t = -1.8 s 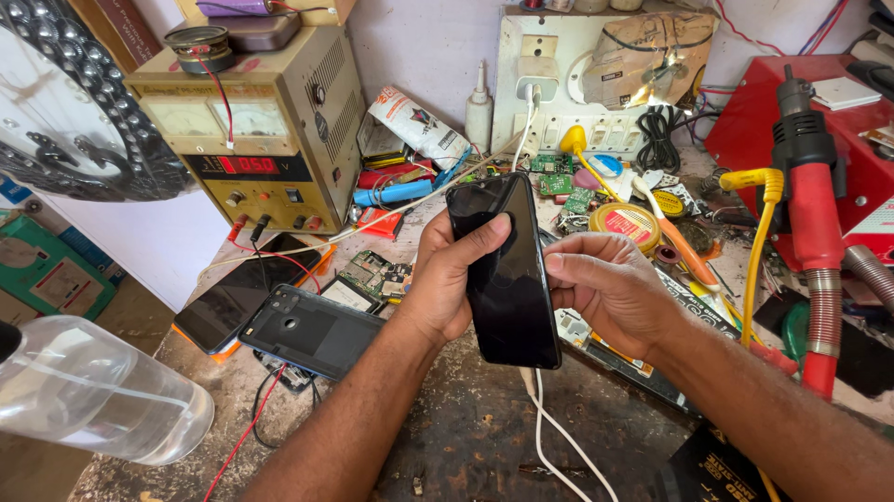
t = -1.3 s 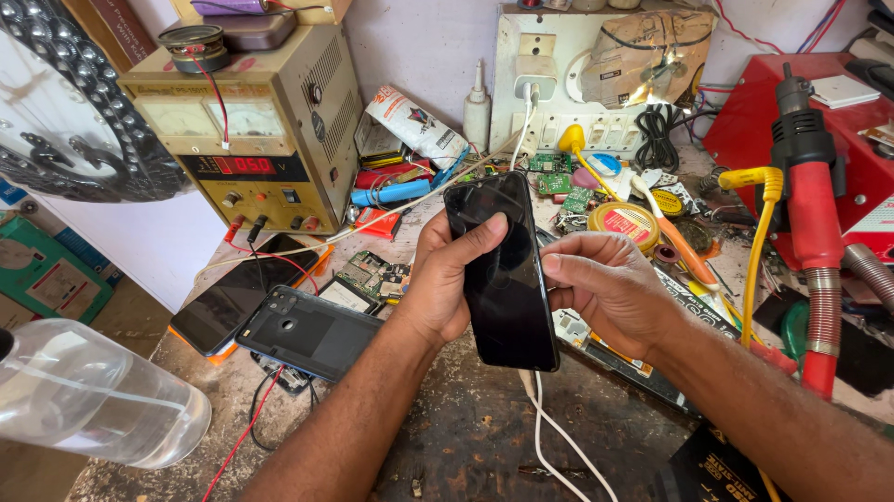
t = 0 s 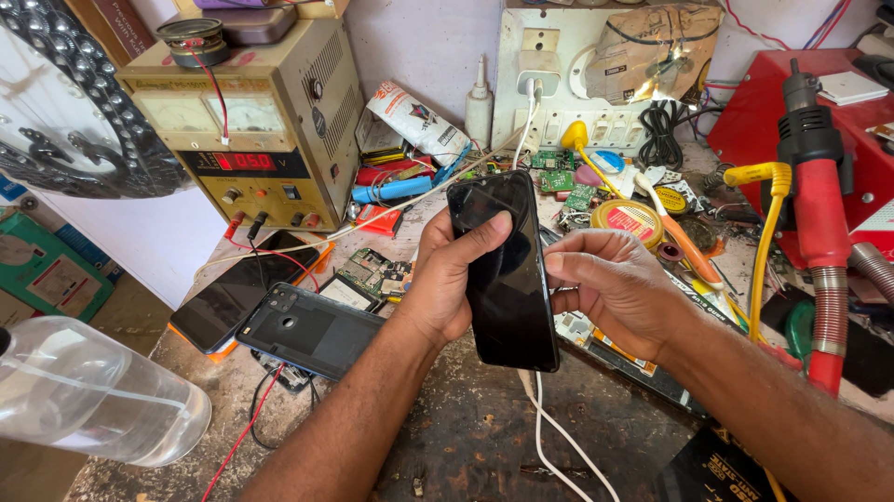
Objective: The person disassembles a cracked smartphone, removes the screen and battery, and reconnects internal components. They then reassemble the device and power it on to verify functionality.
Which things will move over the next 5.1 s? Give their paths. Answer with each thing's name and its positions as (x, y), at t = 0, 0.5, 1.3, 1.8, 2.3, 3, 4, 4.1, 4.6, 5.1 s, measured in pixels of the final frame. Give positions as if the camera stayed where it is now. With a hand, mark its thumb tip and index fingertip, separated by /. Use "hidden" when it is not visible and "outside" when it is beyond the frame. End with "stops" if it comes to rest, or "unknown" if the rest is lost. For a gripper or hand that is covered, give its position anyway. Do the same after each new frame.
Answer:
black realme smartphone: (503, 271) (504, 271) (505, 271) (503, 270) (503, 269) (504, 270) (484, 269) (481, 279) (486, 318) (501, 286)
white charging cable: (548, 418) (548, 419) (547, 419) (547, 419) (548, 419) (548, 419) (548, 415) (548, 422) (547, 457) (554, 434)
left hand: (502, 218)/(502, 211) (502, 219)/(502, 211) (503, 219)/(503, 212) (502, 219)/(502, 213) (503, 218)/(503, 211) (504, 218)/(503, 211) (454, 212)/(458, 204) (443, 224)/(451, 206) (453, 253)/(466, 235) (435, 188)/(460, 203)
right hand: (556, 260)/(551, 260) (555, 260)/(552, 260) (556, 259)/(551, 259) (555, 258)/(553, 260) (556, 258)/(551, 261) (556, 259)/(552, 261) (523, 306)/(508, 276) (522, 313)/(503, 281) (528, 356)/(497, 303) (537, 326)/(503, 272)

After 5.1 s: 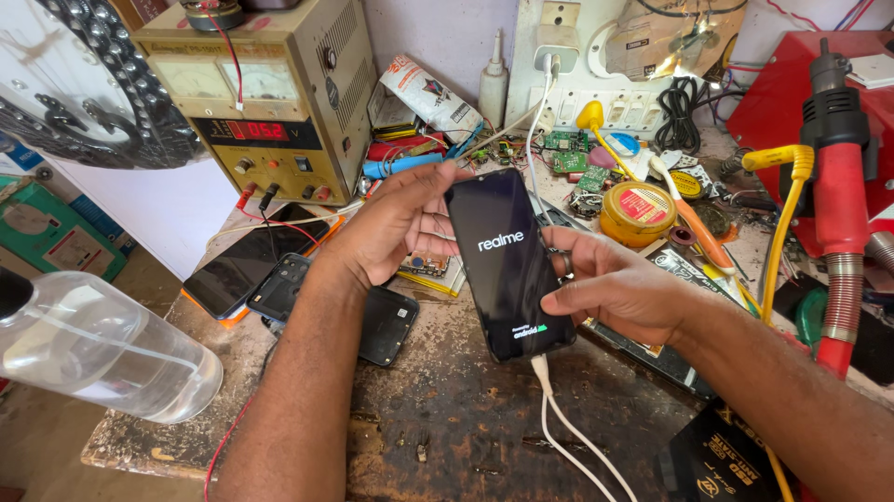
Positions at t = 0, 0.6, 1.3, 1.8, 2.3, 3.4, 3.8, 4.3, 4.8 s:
black realme smartphone: (510, 265) (518, 293) (552, 251) (560, 243) (565, 236) (566, 222) (556, 223) (536, 211) (537, 213)
white charging cable: (556, 411) (555, 438) (546, 392) (554, 385) (560, 386) (564, 381) (558, 382) (539, 373) (537, 373)
left hand: (447, 164)/(471, 181) (367, 114)/(402, 131) (509, 230)/(517, 215) (533, 271)/(544, 220) (538, 270)/(548, 215) (530, 262)/(539, 195) (523, 258)/(537, 210) (506, 243)/(514, 198) (505, 247)/(512, 196)
right hand: (544, 306)/(512, 252) (554, 335)/(524, 273) (576, 304)/(561, 248) (579, 303)/(570, 242) (587, 298)/(578, 235) (588, 287)/(579, 219) (583, 280)/(569, 228) (626, 246)/(624, 236) (652, 285)/(685, 265)

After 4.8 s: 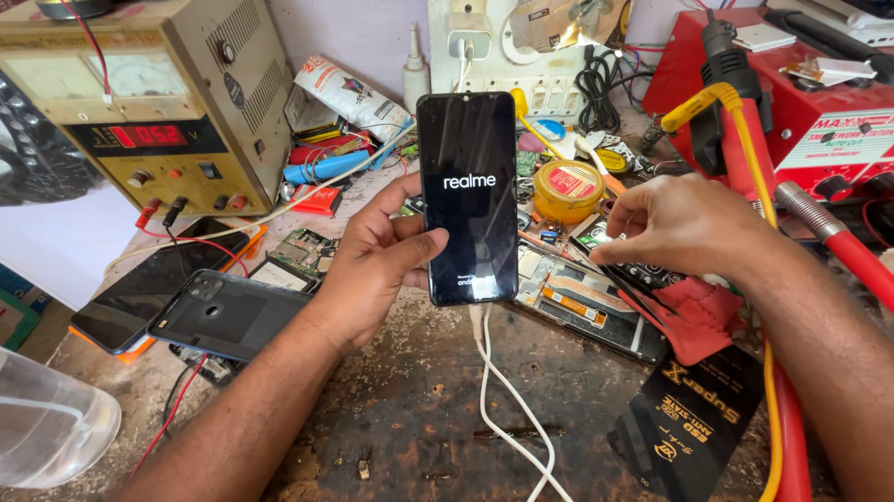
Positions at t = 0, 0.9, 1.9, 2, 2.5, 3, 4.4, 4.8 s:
black realme smartphone: (469, 199) (450, 183) (439, 180) (438, 182) (434, 180) stops
cracked phone screen: (587, 304) (580, 281) (609, 202) (603, 192) (593, 181) (587, 255) (593, 297) (593, 297)
orange screwdriver: (548, 247) (548, 247) (548, 247) (548, 247) (548, 247) (548, 247) (587, 224) (591, 227)
left hand: (441, 238)/(443, 185) (425, 223)/(425, 168) (415, 216)/(414, 162) (413, 216)/(412, 165) (409, 216)/(408, 163) (404, 216)/(403, 167) stops
right hand: (594, 262)/(622, 240) (599, 312)/(575, 265) (666, 176)/(638, 163) (669, 177)/(646, 160) (639, 174)/(613, 151) (629, 269)/(611, 255) (598, 243)/(618, 235) (600, 261)/(619, 234)

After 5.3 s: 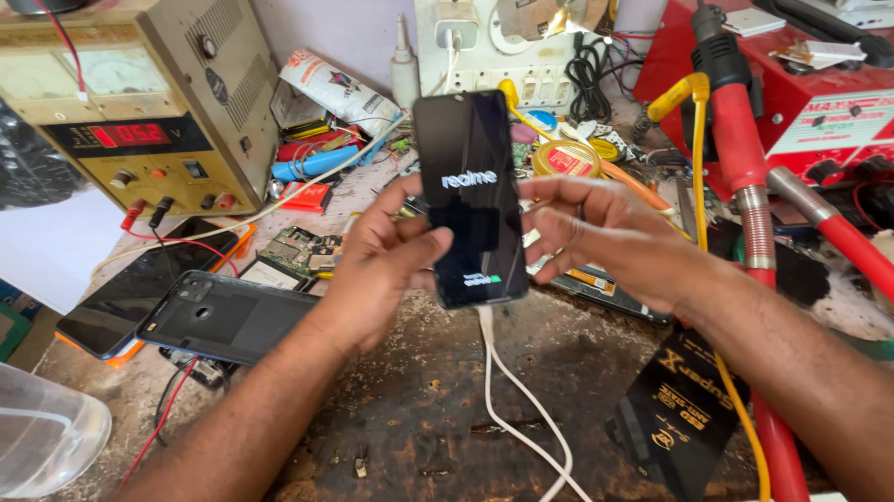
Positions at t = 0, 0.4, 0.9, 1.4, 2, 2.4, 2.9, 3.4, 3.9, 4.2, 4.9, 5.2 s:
black realme smartphone: (471, 199) (493, 205) (492, 212) (494, 216) (489, 216) (485, 215) (489, 215) (489, 217) (491, 219) (484, 227) (462, 271) (464, 271)
orange and white toothbrush: (629, 181) (629, 181) (629, 181) (629, 181) (629, 181) (629, 181) (629, 181) (629, 181) (629, 181) (629, 181) (629, 181) (612, 165)
white charging cable: (497, 363) (510, 372) (508, 371) (511, 377) (509, 377) (507, 377) (506, 376) (506, 375) (506, 375) (508, 380) (520, 420) (523, 421)
left hand: (443, 237)/(444, 185) (462, 249)/(464, 191) (449, 238)/(466, 198) (434, 226)/(466, 197) (444, 232)/(467, 198) (439, 232)/(459, 196) (440, 235)/(461, 197) (442, 231)/(463, 200) (442, 236)/(463, 205) (439, 230)/(462, 205) (445, 238)/(446, 200) (443, 229)/(449, 192)
right hand: (544, 218)/(515, 200) (547, 224)/(518, 215) (543, 225)/(521, 218) (545, 229)/(526, 230) (540, 226)/(519, 227) (537, 233)/(513, 232) (536, 232)/(511, 232) (537, 234)/(511, 232) (537, 236)/(511, 235) (530, 243)/(502, 244) (608, 172)/(598, 155) (640, 182)/(632, 162)

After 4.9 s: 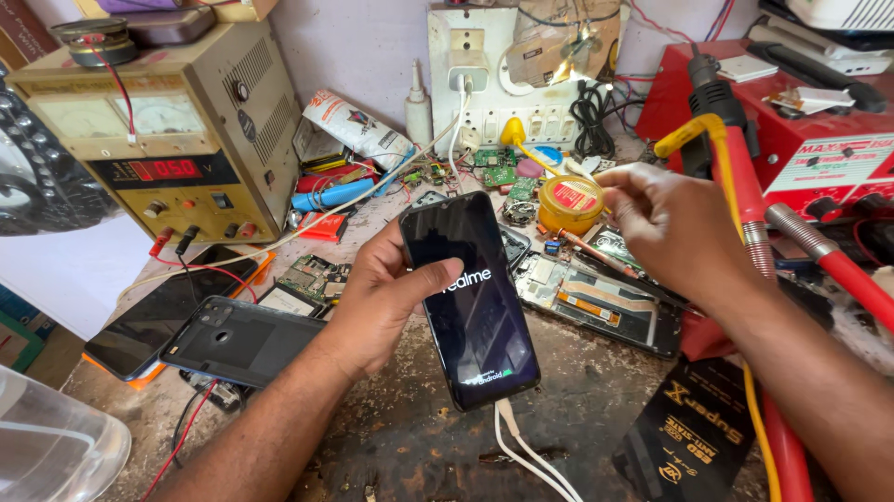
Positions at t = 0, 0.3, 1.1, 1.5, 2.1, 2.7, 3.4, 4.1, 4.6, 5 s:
black realme smartphone: (471, 300) (473, 300) (481, 297) (490, 303) (478, 282) (418, 314) (407, 331) (399, 344) (400, 365) (405, 352)
orange and white toothbrush: (587, 176) (619, 200) (559, 197) (531, 234) (573, 185) (515, 234) (507, 241) (515, 237) (512, 252) (550, 196)
white charging cable: (528, 450) (531, 451) (530, 444) (537, 455) (527, 435) (450, 473) (398, 498) outside outside outside
left hand: (455, 267)/(457, 232) (454, 259)/(460, 224) (465, 253)/(473, 243) (472, 260)/(480, 252) (458, 232)/(469, 211) (342, 217)/(437, 247) (365, 217)/(456, 267) (363, 225)/(471, 293) (374, 229)/(473, 307) (374, 230)/(472, 304)
right hand: (613, 206)/(603, 189) (644, 215)/(636, 196) (600, 220)/(587, 188) (580, 259)/(565, 221) (618, 206)/(612, 179) (552, 259)/(537, 228) (559, 252)/(553, 232) (560, 251)/(542, 224) (548, 268)/(537, 250) (591, 206)/(586, 187)

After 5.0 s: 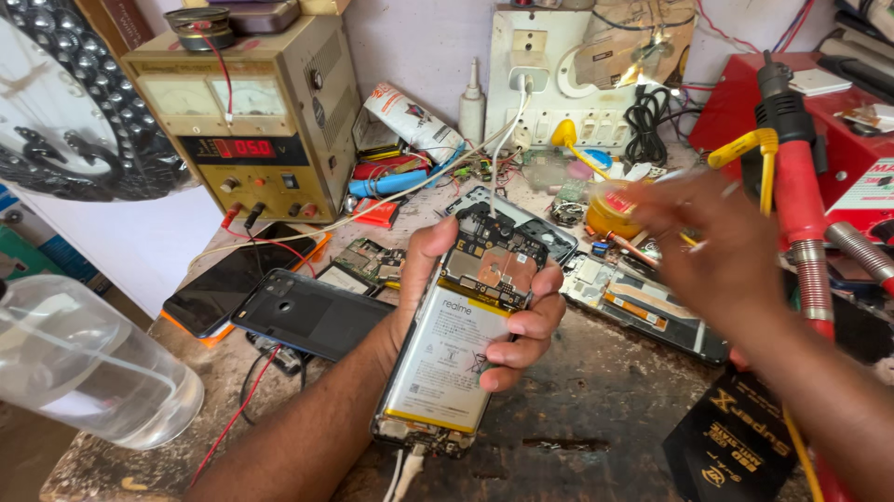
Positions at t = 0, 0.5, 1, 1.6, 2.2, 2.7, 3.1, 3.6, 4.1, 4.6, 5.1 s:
black realme smartphone: (458, 335) (449, 323) (444, 309) (449, 313) (462, 320) (463, 326) (457, 323) (453, 316) (451, 313) (447, 307) (442, 302)
orange and white toothbrush: (617, 195) (616, 202) (632, 300) stops
red cloth: (739, 358) (739, 358) (739, 358) (758, 332) (573, 235) (579, 276) (563, 253) (555, 247) (553, 243) (545, 234) (539, 225)
black tweezers: hidden hidden hidden hidden hidden hidden hidden (643, 248) (613, 276) (650, 255) (609, 264)
white charging cable: (404, 481) (399, 479) (421, 480) (417, 485) (434, 490) (430, 488) (417, 486) (419, 483) stops
left hand: (438, 217)/(525, 295) (423, 209)/(514, 274) (410, 202)/(493, 252) (418, 207)/(506, 258) (433, 207)/(535, 254) (437, 221)/(541, 243) (434, 223)/(541, 246) (429, 213)/(539, 235) (427, 208)/(544, 235) (410, 201)/(531, 217) (398, 191)/(536, 208)
right hand: (644, 211)/(640, 191) (633, 218)/(619, 192) (652, 225)/(648, 209) (781, 304)/(792, 291) (590, 215)/(597, 221) (566, 216)/(551, 250) (649, 275)/(659, 268) (704, 257)/(695, 239) (634, 295)/(628, 271) (653, 239)/(639, 234) (605, 281)/(587, 258)

